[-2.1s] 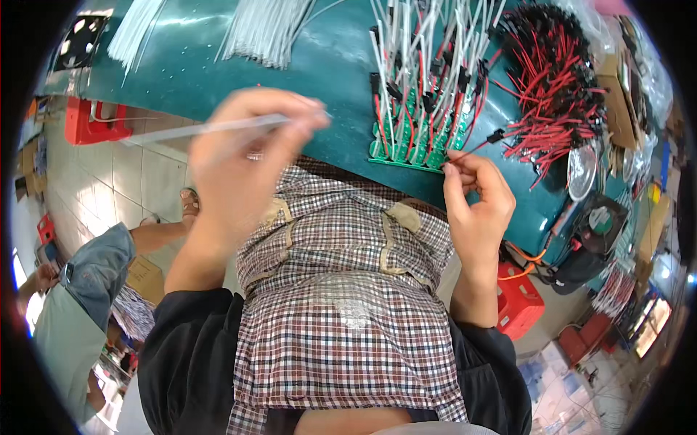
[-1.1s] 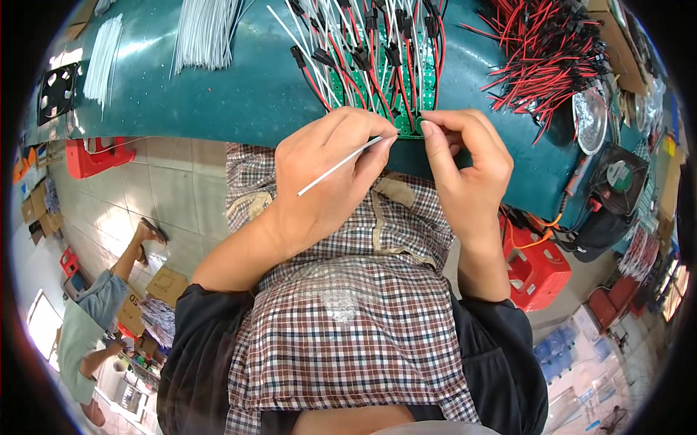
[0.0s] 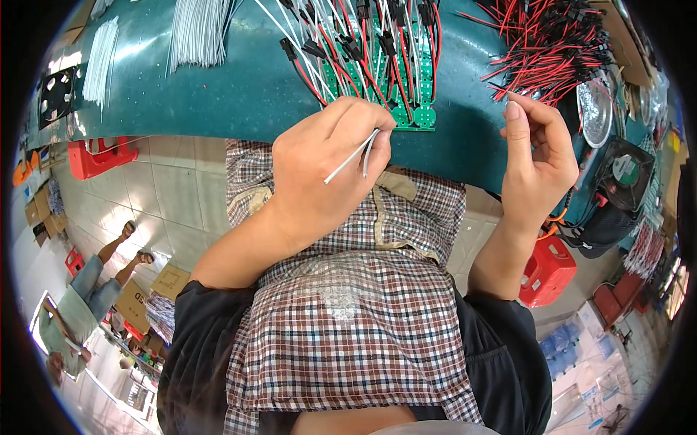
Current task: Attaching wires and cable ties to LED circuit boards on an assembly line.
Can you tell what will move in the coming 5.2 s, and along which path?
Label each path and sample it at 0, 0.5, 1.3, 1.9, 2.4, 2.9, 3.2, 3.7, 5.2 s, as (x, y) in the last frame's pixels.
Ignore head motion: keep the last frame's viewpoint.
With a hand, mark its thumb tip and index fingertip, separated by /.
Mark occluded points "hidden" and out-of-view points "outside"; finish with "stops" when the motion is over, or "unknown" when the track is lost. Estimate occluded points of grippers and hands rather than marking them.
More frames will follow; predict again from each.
red and black connector lead: hidden hidden hidden hidden (554, 107) (547, 93) (521, 113) (469, 162) (453, 85)
thin white wire: (351, 158) (393, 148) (405, 70) (409, 74) stops
thin grey wire: (368, 156) (420, 143) (393, 66) hidden hidden hidden hidden hidden hidden
left hand: (377, 135)/(383, 129) (387, 131)/(392, 125) (392, 120)/(379, 121) (381, 149)/(369, 146) (259, 90)/(246, 87) (122, 67)/(120, 74) (130, 48)/(124, 57) (185, 21)/(181, 32) (176, 39)/(181, 34)
right hand: (508, 105)/(513, 100) (497, 104)/(501, 98) (531, 89)/(534, 102) (544, 70)/(547, 83) (576, 88)/(575, 93) (558, 99)/(561, 89) (501, 115)/(506, 110) (447, 144)/(453, 136) (441, 128)/(448, 116)

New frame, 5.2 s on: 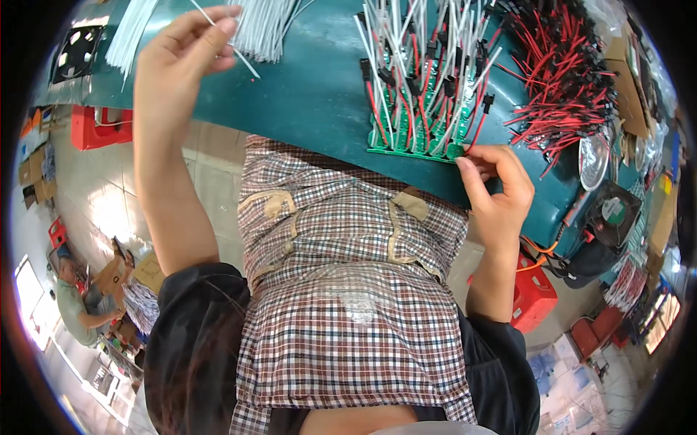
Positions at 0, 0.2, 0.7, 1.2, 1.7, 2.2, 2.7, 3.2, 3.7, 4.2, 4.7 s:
white foam block: outside outside outside outside outside outside outside outside outside outside (543, 132)
red and black connector lead: (479, 125) (472, 122) (457, 119) (453, 119) (453, 119) (453, 119) (453, 119) (453, 119) hidden hidden hidden
thin white wire: (225, 39) (243, 66) (326, 194) (388, 190) (399, 192) (438, 142) (460, 103) hidden hidden hidden hidden
thin grey wire: hidden hidden (371, 175) (387, 197) (407, 191) (438, 154) (450, 115) hidden hidden hidden hidden
left hand: (230, 25)/(232, 20) (271, 74)/(273, 69) (394, 159)/(403, 150) (425, 164)/(435, 155) (434, 160)/(438, 156) (438, 161)/(442, 151) (435, 151)/(440, 137) outside outside unknown
right hand: (461, 161)/(469, 151) (463, 159)/(469, 150) (458, 154)/(465, 149) (463, 153)/(467, 147) (462, 153)/(467, 148) (463, 154)/(466, 149) (444, 159)/(466, 156) (447, 156)/(469, 164) (490, 157)/(475, 163) (569, 195)/(589, 113) (555, 156)/(557, 117)

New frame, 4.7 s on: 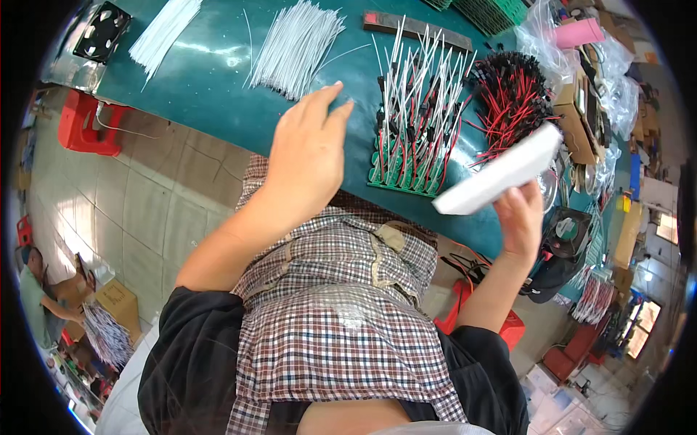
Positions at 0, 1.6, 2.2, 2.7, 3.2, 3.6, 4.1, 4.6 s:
green LED circuit board panel: (412, 161) (429, 197) (378, 140) (368, 131) (390, 149) stops
white foam block: (499, 171) (424, 131) (360, 110) (359, 103) (365, 102) stops
dark metal bar with red end: (418, 32) (418, 32) (418, 32) (418, 32) (416, 32) (418, 37) (438, 100) (437, 102)
left hand: (326, 134)/(349, 101) (443, 213)/(466, 149) (385, 166)/(379, 126) (372, 202)/(377, 168) (351, 200)/(382, 171) (358, 190)/(383, 173) (363, 186)/(382, 172) (355, 182)/(381, 167)
right hand: (509, 188)/(511, 159) (481, 176)/(457, 136) (398, 138)/(410, 99) (380, 157)/(389, 109) (388, 34)/(388, 18) (411, 48)/(400, 26) (446, 131)/(421, 111) (443, 127)/(417, 113)

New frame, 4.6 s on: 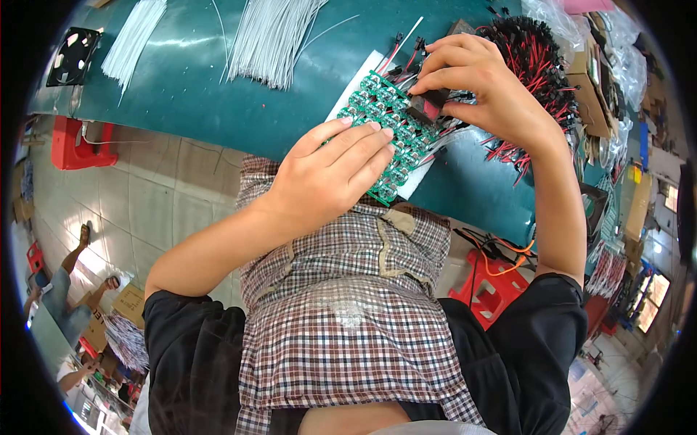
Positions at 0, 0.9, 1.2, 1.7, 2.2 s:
left hand: (358, 168)/(385, 151) (351, 168)/(395, 140) (362, 252)/(373, 228) (274, 347)/(286, 343) (32, 219)/(36, 216)
right hand: (451, 101)/(421, 87) (419, 214)/(418, 204) (388, 270)/(379, 259) (329, 310)/(328, 294) (402, 328)/(399, 314)

